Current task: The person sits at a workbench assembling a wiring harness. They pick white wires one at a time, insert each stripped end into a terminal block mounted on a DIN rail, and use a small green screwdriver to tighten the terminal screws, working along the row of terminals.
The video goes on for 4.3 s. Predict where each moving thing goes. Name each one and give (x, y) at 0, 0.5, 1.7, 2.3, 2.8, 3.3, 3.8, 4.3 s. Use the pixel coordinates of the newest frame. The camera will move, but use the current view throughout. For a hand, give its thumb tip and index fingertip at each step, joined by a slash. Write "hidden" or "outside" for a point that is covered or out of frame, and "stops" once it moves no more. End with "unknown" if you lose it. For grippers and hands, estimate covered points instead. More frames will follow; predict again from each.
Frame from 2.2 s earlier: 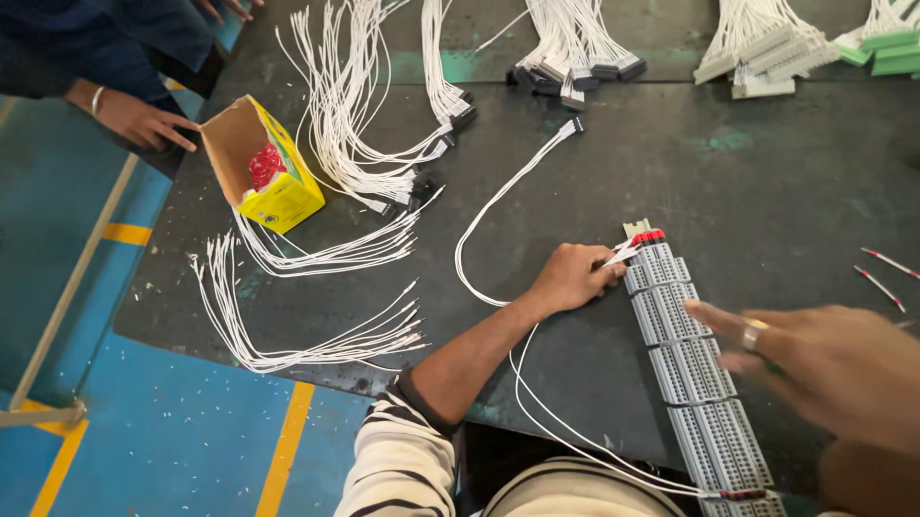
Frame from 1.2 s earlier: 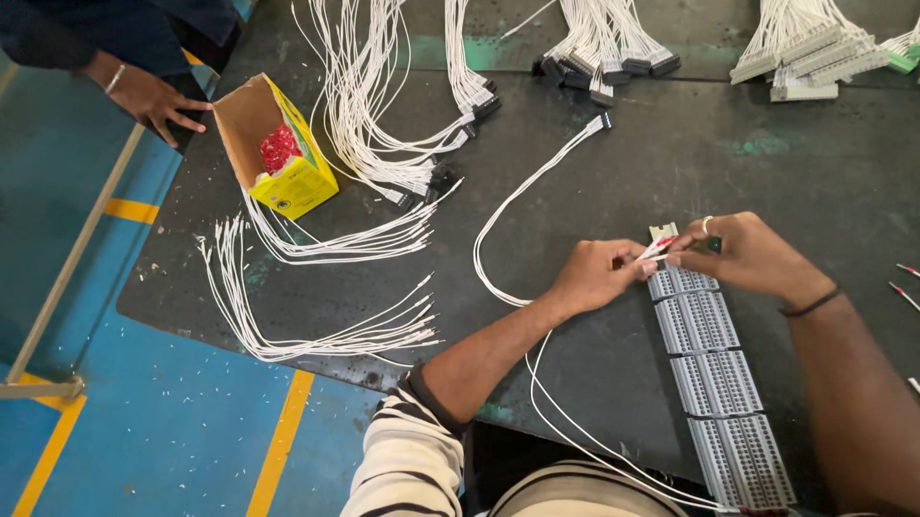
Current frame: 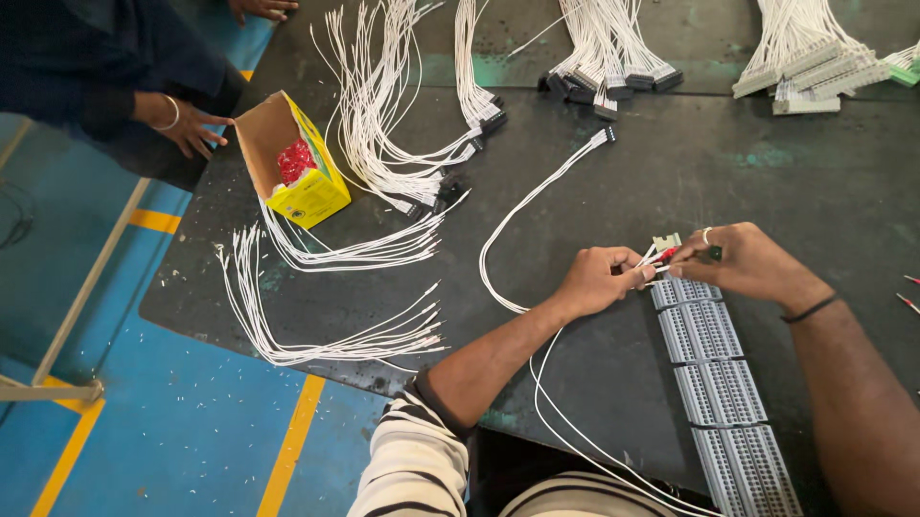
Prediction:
green screwdriver: (712, 254) (725, 256) (728, 272) (768, 272) (820, 212) (870, 153) (738, 262) (724, 266)
thin white wire harness with small black connector: (483, 261) (490, 268) (499, 270) (495, 269) (496, 266) (500, 268) stops
left hand: (650, 271)/(645, 271) (658, 275)/(652, 272) (662, 285)/(661, 285) (652, 292)/(645, 292) (660, 285)/(651, 283) (673, 279)/(663, 275) (665, 272)/(657, 271) (670, 279)/(664, 283)
right hand: (677, 272)/(676, 259) (688, 275)/(683, 264) (688, 288)/(688, 276) (734, 253)/(723, 240) unknown

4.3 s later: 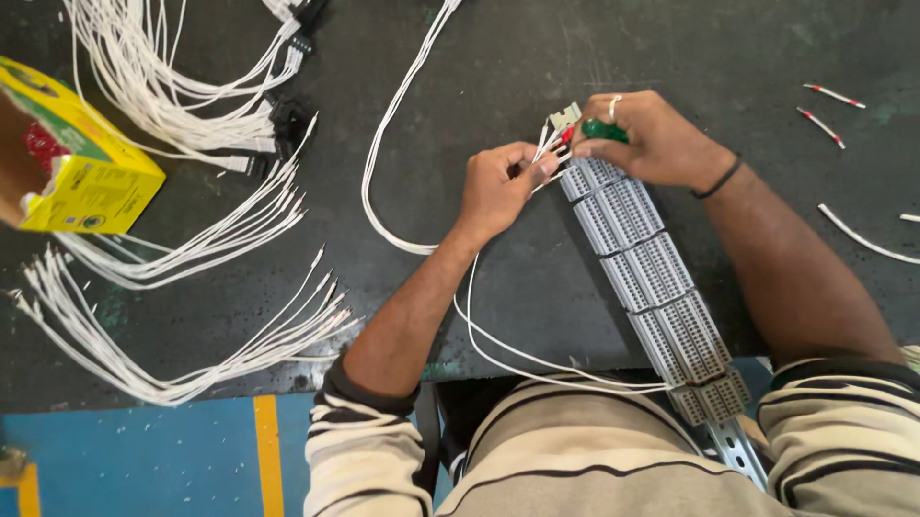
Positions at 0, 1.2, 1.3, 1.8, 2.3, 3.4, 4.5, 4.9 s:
green screwdriver: (604, 131) (614, 122) (609, 118) (610, 118) (675, 87) (645, 94) (634, 104) (617, 115)
right hand: (578, 155)/(588, 136) (627, 84)/(604, 126) (619, 82)/(601, 107) (619, 85)/(601, 106) (624, 119)/(618, 108) (654, 59)/(629, 82) (581, 130)/(577, 110) (574, 148)/(569, 134)

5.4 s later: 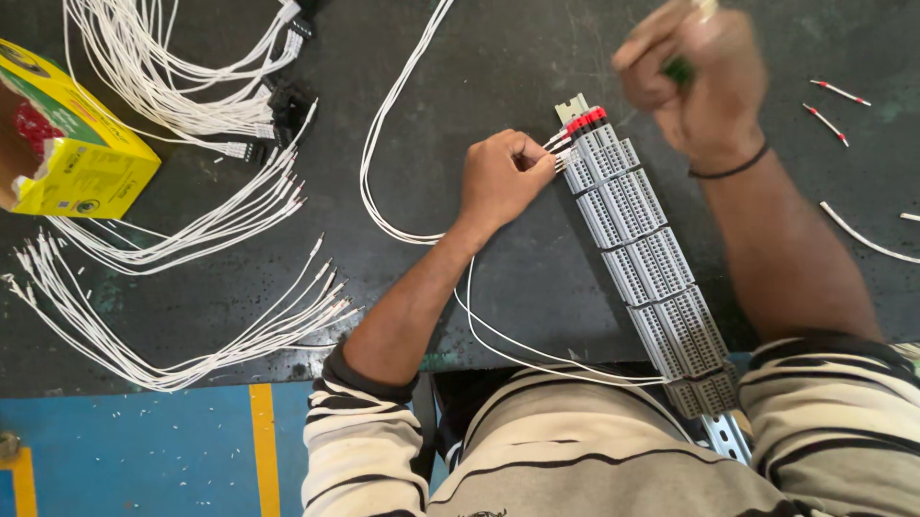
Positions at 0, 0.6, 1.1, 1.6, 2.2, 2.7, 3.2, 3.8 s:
green screwdriver: (676, 70) (629, 80) (625, 87) (622, 93) (716, 103) (739, 144) (757, 177) (666, 166)
DIN rail with grey terminal blocks: (648, 267) (648, 267) (648, 267) (648, 267) (648, 267) (648, 267) (648, 267) (652, 211)
thin white wire harness with small black connector: (365, 187) (366, 185) (367, 185) (367, 199) (357, 212) (367, 207) (381, 243) (381, 243)
left hand: (546, 159)/(538, 163) (545, 156)/(541, 157) (554, 153)/(549, 153) (563, 146)/(557, 147) (572, 150)/(559, 146) (572, 151)/(557, 149) (539, 182)/(516, 114) (529, 251)/(524, 224)
right hand: (657, 60)/(620, 77) (634, 40)/(603, 66) (607, 68)/(588, 80) (618, 54)/(600, 67) (729, 66)/(700, 95) outside/(917, 104) (694, 150)/(683, 133) (627, 177)/(638, 116)

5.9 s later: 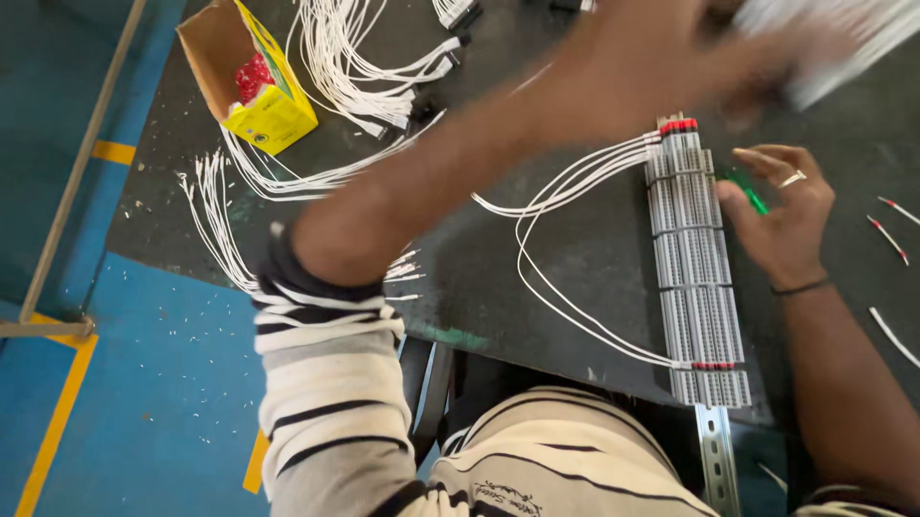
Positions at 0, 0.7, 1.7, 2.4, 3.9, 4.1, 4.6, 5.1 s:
thick white wire harness with wide black connector: hidden (612, 210) (586, 290) (586, 290) (586, 290) (585, 289) (581, 294) (580, 298)
right hand: (715, 194)/(737, 154) (793, 183)/(750, 228) (653, 193)/(642, 167) (652, 192)/(640, 167) (650, 193)/(641, 167) (651, 194)/(640, 167) (643, 200)/(633, 170) (638, 204)/(628, 173)

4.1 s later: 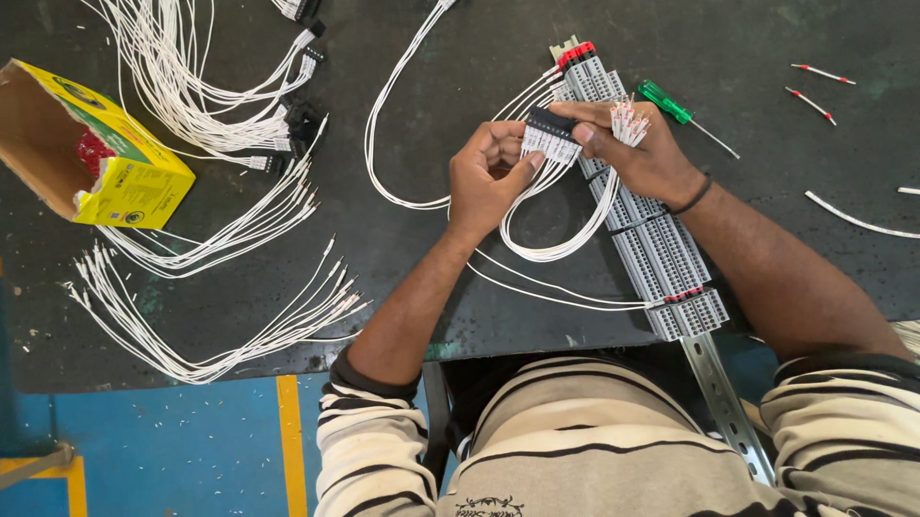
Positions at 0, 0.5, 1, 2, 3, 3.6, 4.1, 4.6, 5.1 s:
left hand: (539, 156)/(527, 130) (544, 159)/(517, 126) (539, 155)/(508, 124) (534, 155)/(504, 123) (530, 155)/(502, 116) (526, 153)/(499, 117) (528, 158)/(503, 118) (543, 168)/(518, 122) (552, 175)/(528, 127)
right hand: (576, 133)/(557, 107) (570, 142)/(550, 113) (567, 148)/(546, 118) stops

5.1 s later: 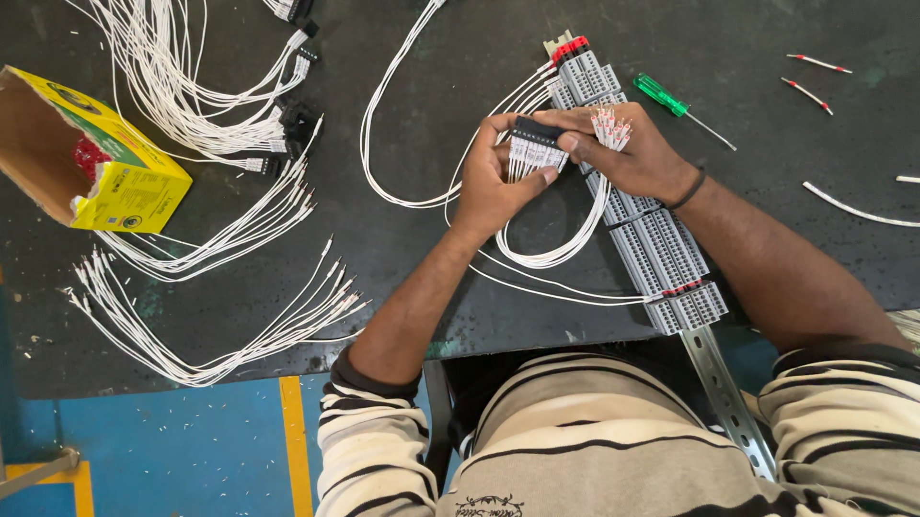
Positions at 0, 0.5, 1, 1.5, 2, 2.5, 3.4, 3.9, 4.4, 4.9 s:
DIN rail with grey terminal blocks: (638, 192) (638, 192) (638, 192) (638, 192) (638, 192) (638, 192) (625, 222) stops
thick white wire harness with wide black connector: (540, 260) (539, 262) (539, 262) (540, 262) (487, 182) (447, 193) (425, 183) stops
left hand: (550, 170)/(525, 122) (545, 158)/(518, 117) (541, 165)/(523, 121) (557, 173)/(534, 126) (574, 189)/(562, 151) (582, 211)/(574, 196) (550, 172)/(543, 169) (554, 176)/(539, 172) (553, 178)/(536, 176) (567, 198)/(547, 198)
right hand: (561, 143)/(541, 113) (560, 147)/(540, 117) (561, 145)/(539, 116) (562, 144)/(542, 114) (585, 141)/(553, 105) (602, 207)/(542, 133) (582, 160)/(562, 128) (577, 178)/(579, 163) (572, 181)/(569, 165) (566, 160)/(544, 144)

